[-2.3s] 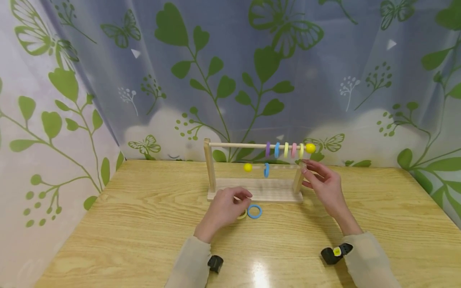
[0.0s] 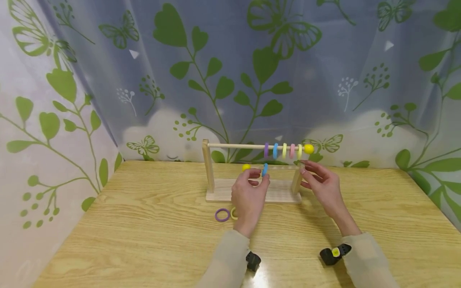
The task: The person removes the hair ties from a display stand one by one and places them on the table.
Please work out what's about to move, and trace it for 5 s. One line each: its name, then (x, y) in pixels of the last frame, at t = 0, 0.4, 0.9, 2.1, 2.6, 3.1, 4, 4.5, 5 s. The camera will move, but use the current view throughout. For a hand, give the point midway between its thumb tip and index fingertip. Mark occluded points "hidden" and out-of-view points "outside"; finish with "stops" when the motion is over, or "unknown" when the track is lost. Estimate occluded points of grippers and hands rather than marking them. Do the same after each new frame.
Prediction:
blue hair tie: (265, 170) (265, 170) (264, 170) (253, 168) (247, 168) (244, 168) (238, 170) (237, 174) (239, 175)
left hand: (264, 172) (263, 172) (262, 172) (253, 171) (248, 170) (245, 171) (237, 170) stops

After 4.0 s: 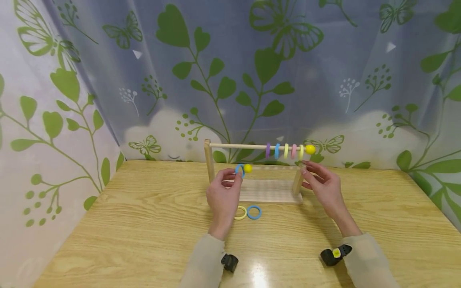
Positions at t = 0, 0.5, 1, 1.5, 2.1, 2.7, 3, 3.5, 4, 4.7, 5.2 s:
blue hair tie: (240, 170) (239, 174) (240, 175) (247, 178) (258, 187) (265, 194) (268, 198) (270, 203) (271, 208) (270, 211) (270, 212)
left hand: (238, 170) (236, 172) (236, 173) (243, 176) (253, 183) (260, 189) (263, 193) (265, 197) (266, 199) (266, 203) (266, 203)

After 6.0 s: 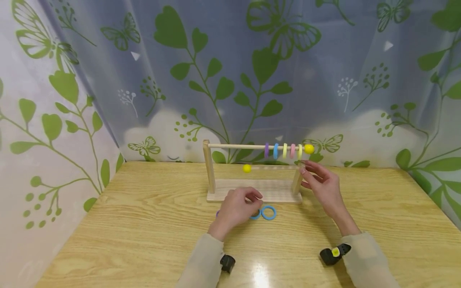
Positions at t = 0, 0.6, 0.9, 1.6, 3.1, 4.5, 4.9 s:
left hand: (261, 197) (257, 187) (254, 180) (246, 168) (216, 145) (209, 142) (208, 142)

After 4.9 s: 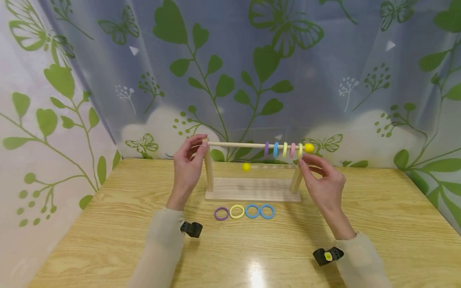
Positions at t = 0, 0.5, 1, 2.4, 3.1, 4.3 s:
yellow hair tie: (300, 150) (300, 149) (300, 149) (312, 147) (316, 156) (319, 173)
right hand: (298, 159) (297, 157) (298, 155) (309, 152) (315, 157) (321, 173)

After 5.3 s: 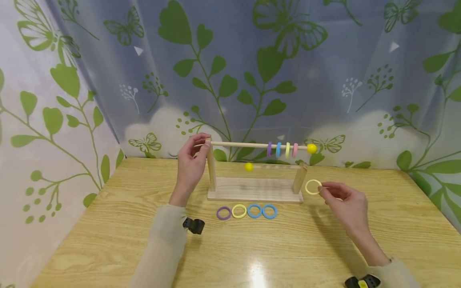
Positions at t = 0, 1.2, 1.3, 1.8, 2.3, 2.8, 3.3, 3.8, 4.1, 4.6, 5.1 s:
yellow hair tie: (313, 186) (295, 202) (294, 203) (289, 206) (285, 210) (283, 211) stops
right hand: (315, 185) (298, 196) (297, 197) (292, 200) (286, 203) (284, 204) (283, 205) (283, 203) (284, 200) (288, 190) (294, 177)

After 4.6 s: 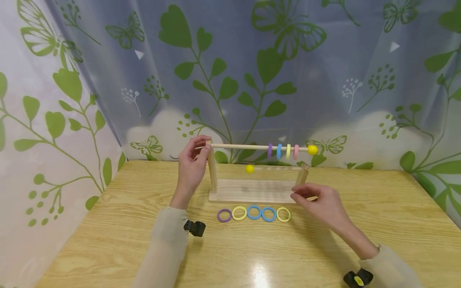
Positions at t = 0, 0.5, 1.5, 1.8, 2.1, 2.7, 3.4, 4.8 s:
pink hair tie: (296, 151) (296, 151) (296, 151) (296, 151) (296, 151) (297, 149) (298, 150) (310, 148)
right hand: (289, 192) (295, 178) (293, 161) (292, 158) (292, 156) (294, 154) (293, 153) (308, 151)

